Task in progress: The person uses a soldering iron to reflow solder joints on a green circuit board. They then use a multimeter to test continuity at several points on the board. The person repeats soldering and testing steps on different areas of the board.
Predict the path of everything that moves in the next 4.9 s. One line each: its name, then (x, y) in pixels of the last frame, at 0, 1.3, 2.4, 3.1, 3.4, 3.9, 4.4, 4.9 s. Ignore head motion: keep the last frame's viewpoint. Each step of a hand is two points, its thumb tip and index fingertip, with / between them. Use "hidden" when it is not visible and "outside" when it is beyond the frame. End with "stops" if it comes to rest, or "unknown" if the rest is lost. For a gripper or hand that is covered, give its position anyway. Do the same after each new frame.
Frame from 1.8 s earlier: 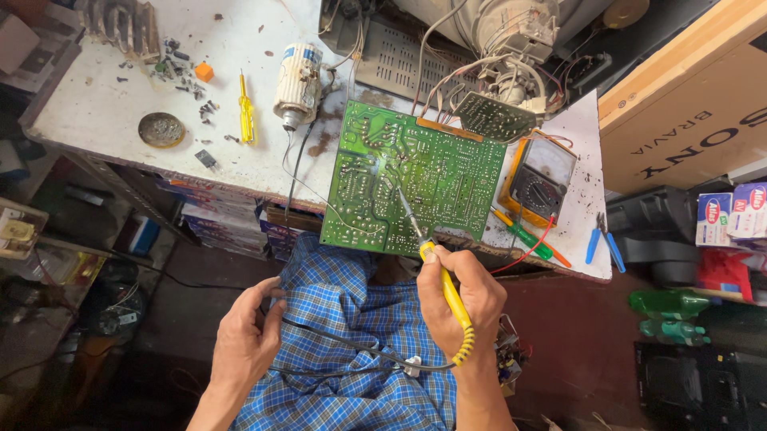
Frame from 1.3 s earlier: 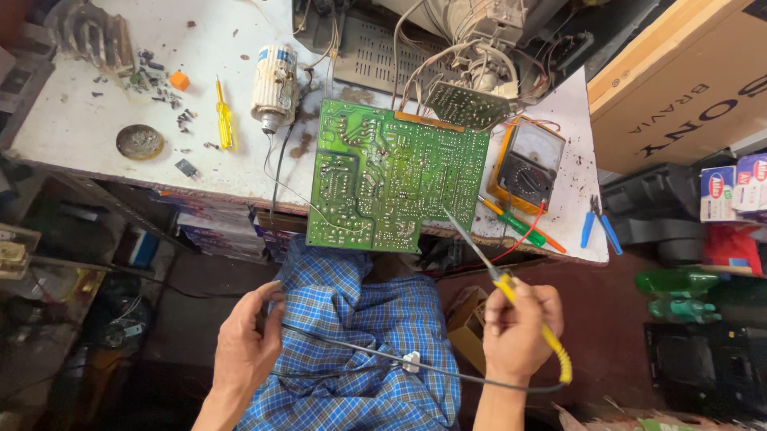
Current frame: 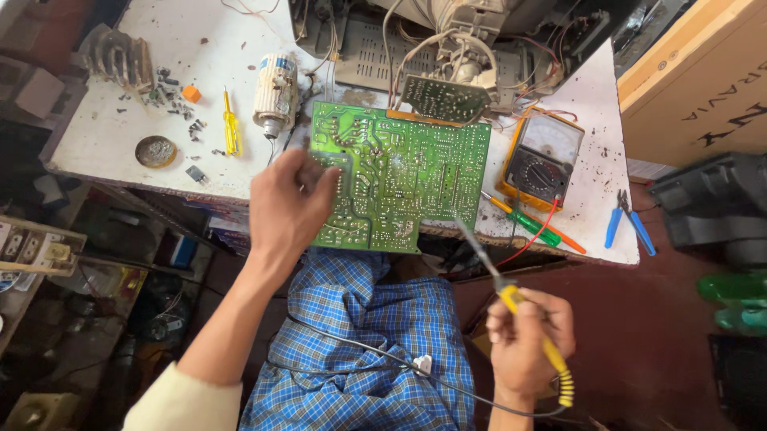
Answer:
yellow soldering iron: (531, 324) (401, 277) (399, 272) (394, 278) (390, 274) stops
left hand: (333, 170)/(315, 180) (227, 277)/(219, 279) (227, 277)/(220, 279) (219, 283)/(211, 285) stops
right hand: (528, 304)/(527, 294) (385, 248)/(388, 243) (383, 245)/(387, 238) (377, 248)/(383, 250) (374, 245)/(380, 244) stops

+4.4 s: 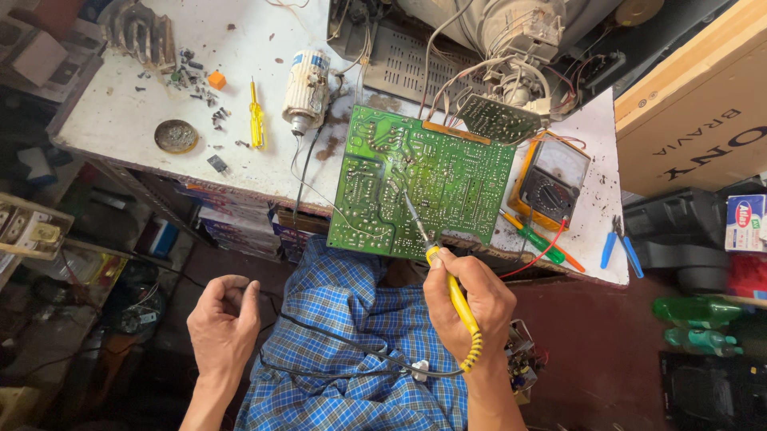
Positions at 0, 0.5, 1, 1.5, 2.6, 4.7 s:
yellow soldering iron: (452, 287) (452, 286) (452, 284) (452, 284) (501, 319) hidden
left hand: (254, 283)/(246, 283) (256, 282)/(248, 282) (257, 282)/(248, 282) (256, 282)/(249, 282) (248, 287)/(240, 285) (169, 199)/(159, 192)
right hand: (437, 258)/(444, 260) (437, 257)/(443, 257) (439, 255)/(445, 255) (439, 256)/(445, 258) (493, 291)/(496, 294) (461, 345)/(468, 353)

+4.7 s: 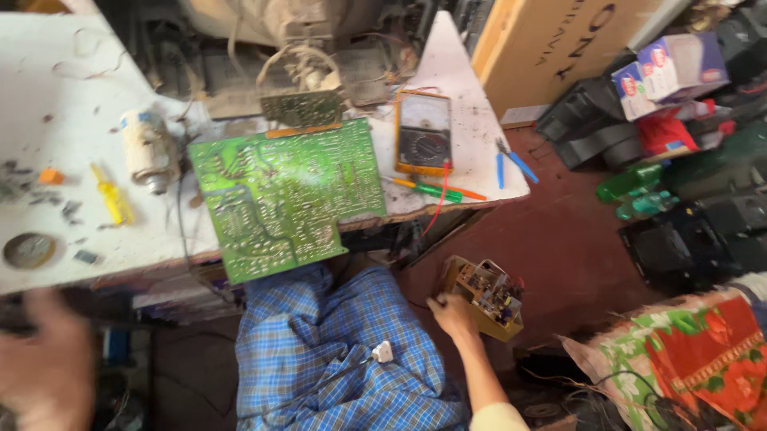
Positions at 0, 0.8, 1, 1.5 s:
black probe with lead: hidden (494, 319) (379, 331) (360, 321)
left hand: (64, 287)/(48, 285) (358, 335)/(350, 312) (373, 336)/(366, 300) (360, 319)/(338, 290)
right hand: (425, 296)/(435, 299) (475, 295)/(475, 290) (379, 349)/(391, 331) (358, 293)/(358, 289)

